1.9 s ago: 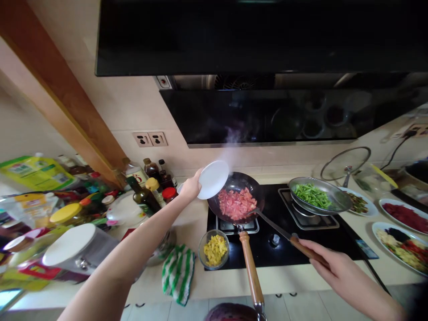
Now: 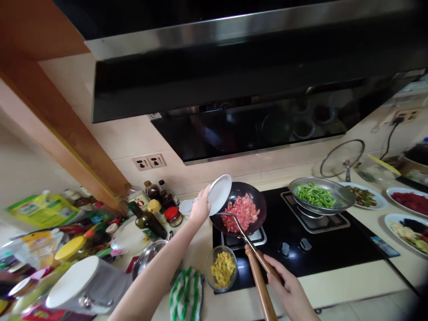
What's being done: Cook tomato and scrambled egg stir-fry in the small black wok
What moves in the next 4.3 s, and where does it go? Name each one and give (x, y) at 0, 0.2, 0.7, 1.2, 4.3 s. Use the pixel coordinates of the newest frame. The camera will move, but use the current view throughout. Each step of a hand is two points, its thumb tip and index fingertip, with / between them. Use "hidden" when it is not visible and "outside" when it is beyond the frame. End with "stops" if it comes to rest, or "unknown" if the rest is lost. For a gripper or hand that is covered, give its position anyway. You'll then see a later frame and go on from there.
white shallow bowl: (219, 194) (218, 194) (216, 192) (217, 193) (190, 235)
metal spatula with wooden handle: (251, 244) (254, 232) (253, 231) (256, 232) (258, 248)
left hand: (207, 203)/(210, 186) (206, 202)/(208, 185) (204, 201)/(207, 184) (206, 204)/(209, 186) (237, 308)/outside
right hand: (266, 270)/(261, 256) (269, 260)/(263, 245) (277, 261)/(267, 244) (275, 259)/(266, 242) (280, 287)/(268, 272)

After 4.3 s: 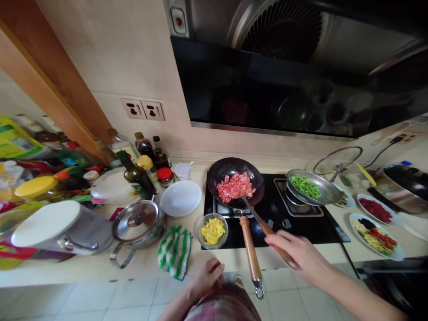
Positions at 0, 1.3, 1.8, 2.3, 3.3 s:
metal spatula with wooden handle: (260, 222) (252, 204) (252, 204) (252, 202) (250, 190)
right hand: (279, 257)/(269, 243) (273, 227)/(267, 222) (273, 227)/(267, 221) (268, 226)/(259, 219) (261, 201)/(252, 200)

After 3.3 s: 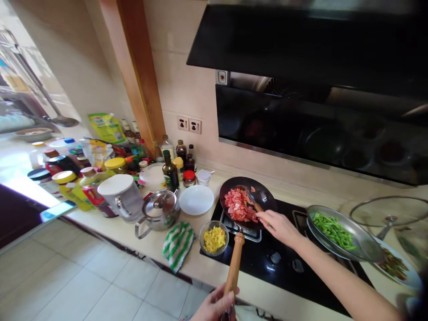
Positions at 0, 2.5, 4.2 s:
metal spatula with wooden handle: (257, 207) (267, 212) (270, 224)
left hand: (232, 289)/(239, 292) (235, 263)/(237, 259) unknown
right hand: (264, 219)/(256, 217) (288, 216)/(286, 217) (283, 251)/(277, 246)

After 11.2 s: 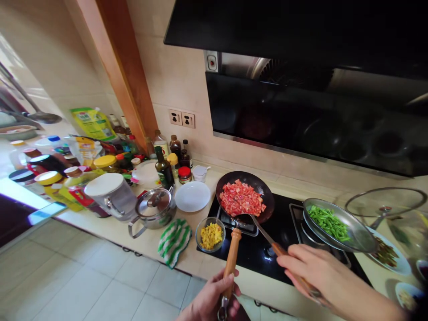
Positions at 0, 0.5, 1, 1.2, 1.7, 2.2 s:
metal spatula with wooden handle: (271, 241) (277, 194) (251, 203) (258, 218) (271, 197) (263, 191)
left hand: (233, 271)/(236, 274) (231, 277)/(236, 276) (232, 278)/(237, 280) (234, 277)/(237, 278) (236, 289)/(237, 282) (233, 295)/(238, 286)
right hand: (280, 260)/(276, 264) (282, 187)/(280, 190) (259, 214)/(252, 211) (275, 242)/(264, 240) (279, 199)/(274, 200) (274, 187)/(271, 187)

